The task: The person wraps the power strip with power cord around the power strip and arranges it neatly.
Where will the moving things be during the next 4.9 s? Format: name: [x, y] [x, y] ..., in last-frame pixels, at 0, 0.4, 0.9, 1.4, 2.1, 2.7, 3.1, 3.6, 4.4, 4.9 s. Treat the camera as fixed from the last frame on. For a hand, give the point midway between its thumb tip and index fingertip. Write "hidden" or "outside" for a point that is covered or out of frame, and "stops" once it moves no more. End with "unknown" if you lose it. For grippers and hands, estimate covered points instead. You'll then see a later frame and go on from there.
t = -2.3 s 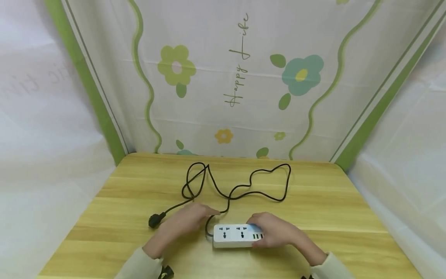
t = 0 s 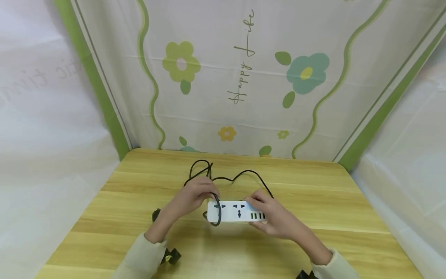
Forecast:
white power strip with black cord: [236, 211] [238, 204] [249, 175] [251, 168] [236, 187] [228, 209] [229, 210] [246, 182] [256, 166] [256, 166]
left hand: [218, 199] [217, 193] [223, 197] [218, 195] [213, 193] [212, 197] [215, 196] [217, 197] [224, 203] [222, 209]
right hand: [246, 214] [248, 208] [259, 181] [259, 176] [245, 193] [236, 213] [238, 210] [256, 187] [266, 174] [266, 172]

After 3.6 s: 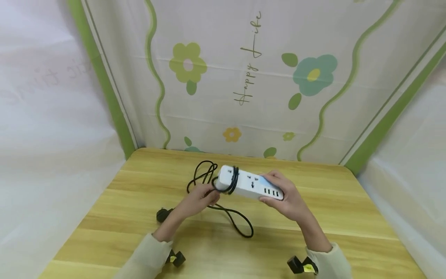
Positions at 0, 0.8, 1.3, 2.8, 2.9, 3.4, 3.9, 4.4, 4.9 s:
white power strip with black cord: [250, 184] [261, 168] [261, 167] [232, 210] [232, 211] [236, 202] [250, 184] [266, 168] [267, 167]
left hand: [220, 198] [227, 204] [225, 210] [208, 186] [208, 185] [217, 191] [223, 212] [227, 223] [231, 219]
right hand: [260, 189] [270, 176] [271, 174] [241, 211] [240, 212] [246, 203] [260, 187] [276, 175] [277, 173]

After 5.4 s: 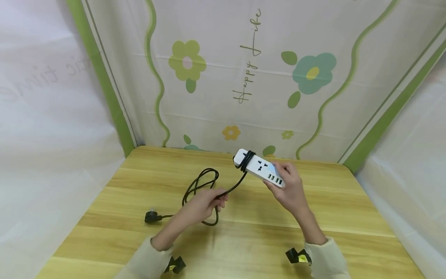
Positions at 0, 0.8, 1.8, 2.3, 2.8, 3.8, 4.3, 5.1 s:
white power strip with black cord: [259, 168] [234, 198] [234, 198] [254, 174] [249, 172] [246, 174] [228, 197] [229, 208]
left hand: [225, 204] [208, 186] [220, 196] [226, 191] [228, 196] [225, 201] [214, 196] [217, 194]
right hand: [268, 174] [242, 202] [244, 198] [264, 179] [258, 178] [255, 183] [237, 202] [237, 210]

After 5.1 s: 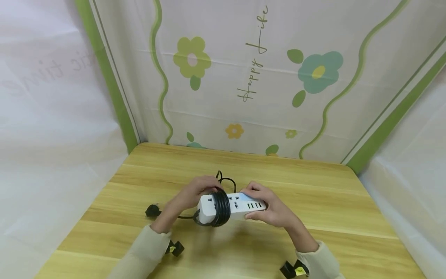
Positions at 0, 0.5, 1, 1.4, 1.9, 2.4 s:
white power strip with black cord: [232, 206] [243, 190] [266, 165] [264, 165] [260, 167] [282, 162]
left hand: [220, 192] [223, 192] [232, 199] [234, 200] [229, 198] [212, 185]
right hand: [240, 208] [251, 193] [274, 174] [271, 172] [269, 175] [291, 172]

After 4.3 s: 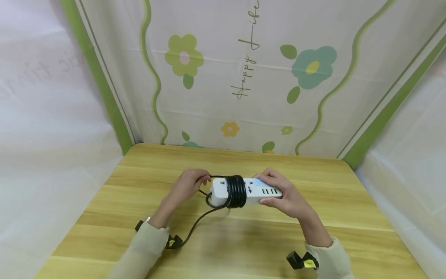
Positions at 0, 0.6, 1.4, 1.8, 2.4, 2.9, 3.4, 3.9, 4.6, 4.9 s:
white power strip with black cord: [246, 191] [257, 168] [251, 170] [253, 168] [242, 182] [232, 207] [228, 210] [233, 196] [229, 199] [232, 195]
left hand: [209, 180] [226, 194] [237, 203] [229, 203] [218, 188] [212, 182] [216, 183] [226, 190] [224, 187] [226, 195]
right hand: [255, 192] [266, 173] [260, 174] [262, 174] [250, 186] [239, 208] [236, 208] [241, 197] [237, 200] [240, 196]

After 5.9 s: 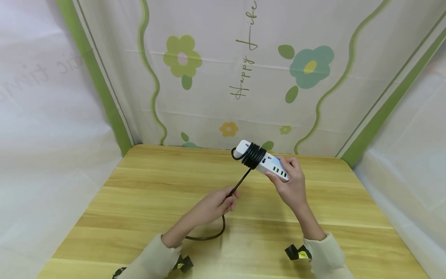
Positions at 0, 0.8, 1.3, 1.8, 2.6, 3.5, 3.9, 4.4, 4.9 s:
white power strip with black cord: [263, 160] [251, 167] [229, 199] [222, 210] [244, 178] [247, 171] [251, 168] [237, 179] [228, 198]
left hand: [237, 202] [226, 195] [214, 184] [214, 178] [229, 194] [235, 202] [227, 198] [225, 194] [217, 190]
right hand: [270, 166] [259, 174] [236, 201] [230, 210] [253, 180] [255, 174] [259, 173] [245, 183] [234, 200]

